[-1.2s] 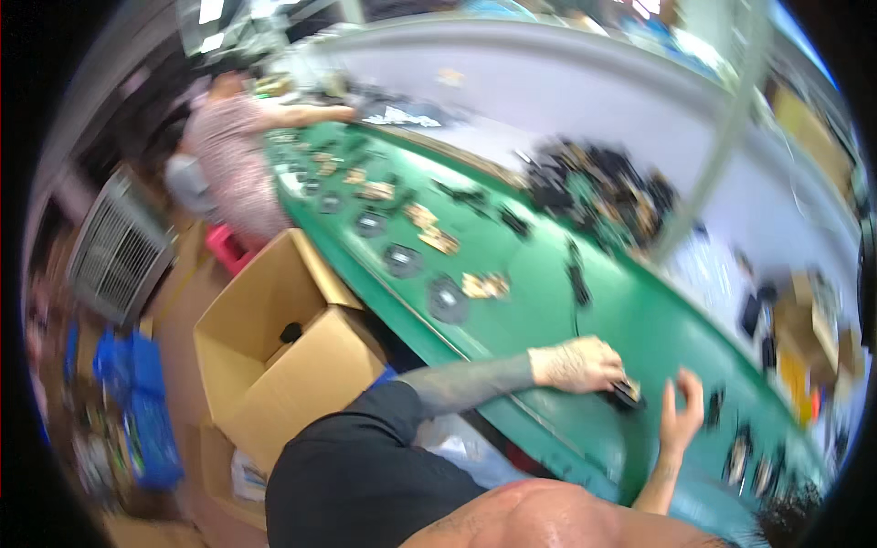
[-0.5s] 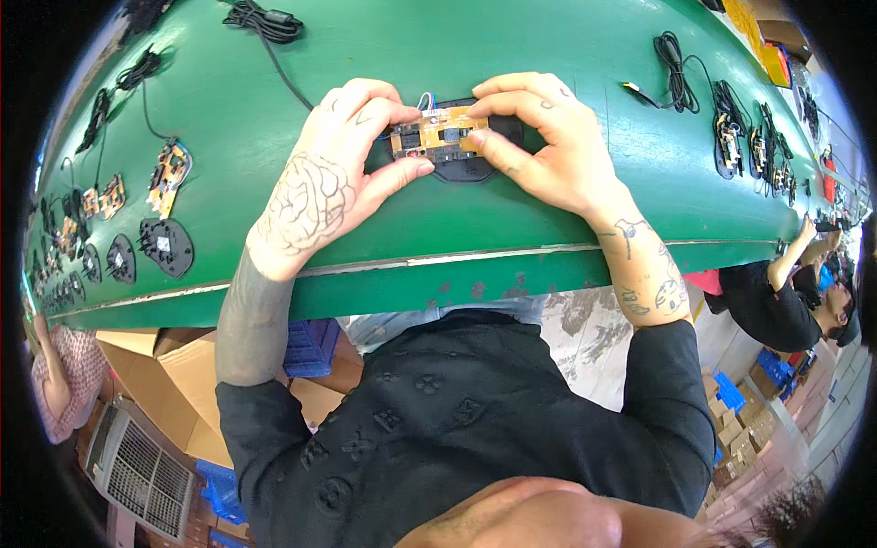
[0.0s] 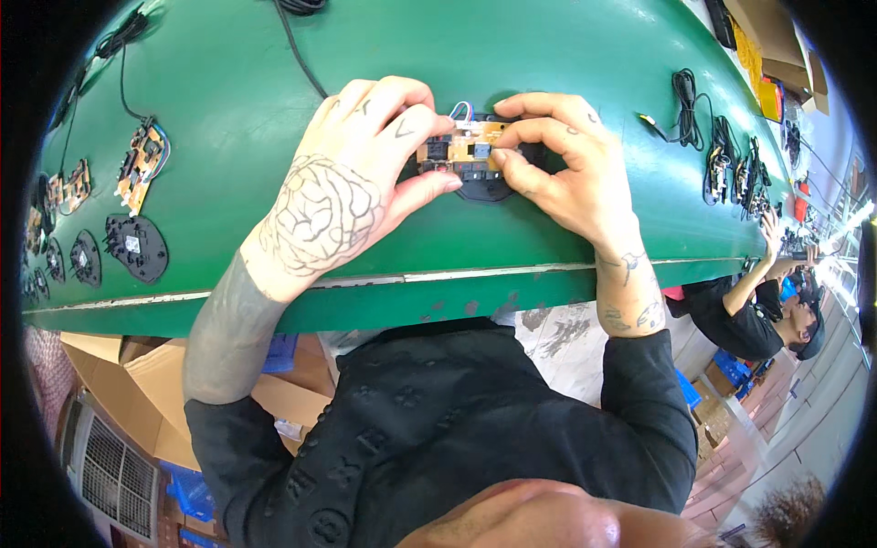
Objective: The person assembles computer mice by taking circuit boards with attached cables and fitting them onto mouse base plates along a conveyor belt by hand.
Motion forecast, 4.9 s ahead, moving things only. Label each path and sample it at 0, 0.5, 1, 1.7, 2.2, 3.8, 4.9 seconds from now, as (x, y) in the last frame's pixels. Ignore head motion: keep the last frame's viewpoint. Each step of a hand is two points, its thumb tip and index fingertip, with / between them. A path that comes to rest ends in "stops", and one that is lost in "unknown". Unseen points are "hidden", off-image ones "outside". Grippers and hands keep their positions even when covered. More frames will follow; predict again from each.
orange mouse circuit board with cable: (463, 147) (454, 141) (444, 139) (452, 138) (516, 89) (700, 150) (700, 150)
black mouse base plate: (481, 167) (478, 160) (483, 162) (491, 165) (522, 130) (696, 165) (696, 165)
orange mouse circuit board with cable: (141, 166) (141, 166) (141, 166) (141, 166) (141, 166) (475, 61) (479, 95)
black mouse base plate: (137, 247) (137, 247) (137, 247) (137, 247) (137, 247) (355, 169) (381, 169)
left hand: (438, 181)/(441, 124) (360, 153)/(366, 122) (372, 144)/(384, 129) (380, 149)/(399, 136) (413, 139)/(431, 114) (340, 197)/(343, 156) (358, 185)/(369, 154)
right hand: (502, 158)/(505, 141) (475, 168)/(490, 132) (469, 165)/(481, 131) (479, 160)/(485, 125) (501, 127)/(497, 95) (478, 77)/(482, 22) (452, 103)/(469, 62)

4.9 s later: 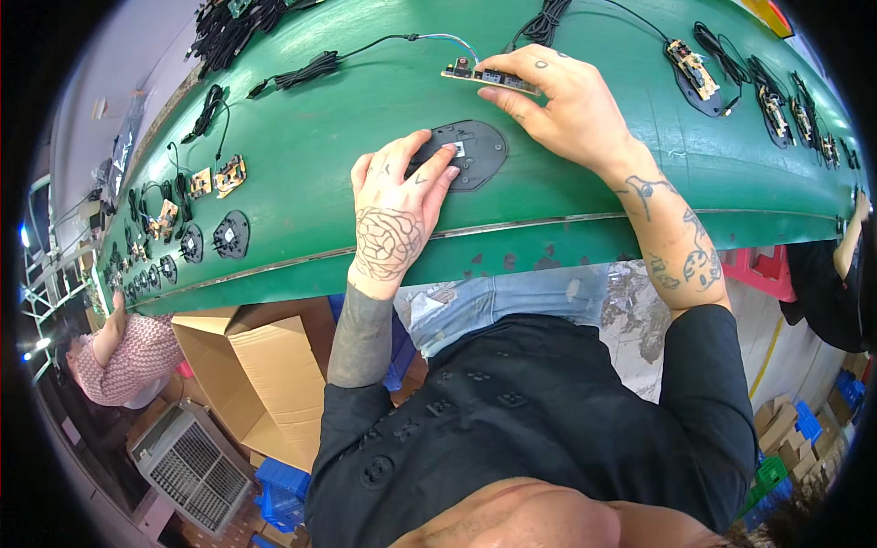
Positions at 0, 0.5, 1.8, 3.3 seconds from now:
orange mouse circuit board with cable: (488, 77) (484, 91) (476, 87) (469, 152)
black mouse base plate: (459, 155) (456, 160) (480, 153) (491, 160)
left hand: (448, 174)/(450, 148) (462, 143)/(421, 77) (424, 149)/(441, 122) (439, 158)/(448, 139)
right hand: (487, 95)/(487, 66) (497, 92)/(469, 71) (477, 93)/(481, 68) (520, 173)/(486, 155)

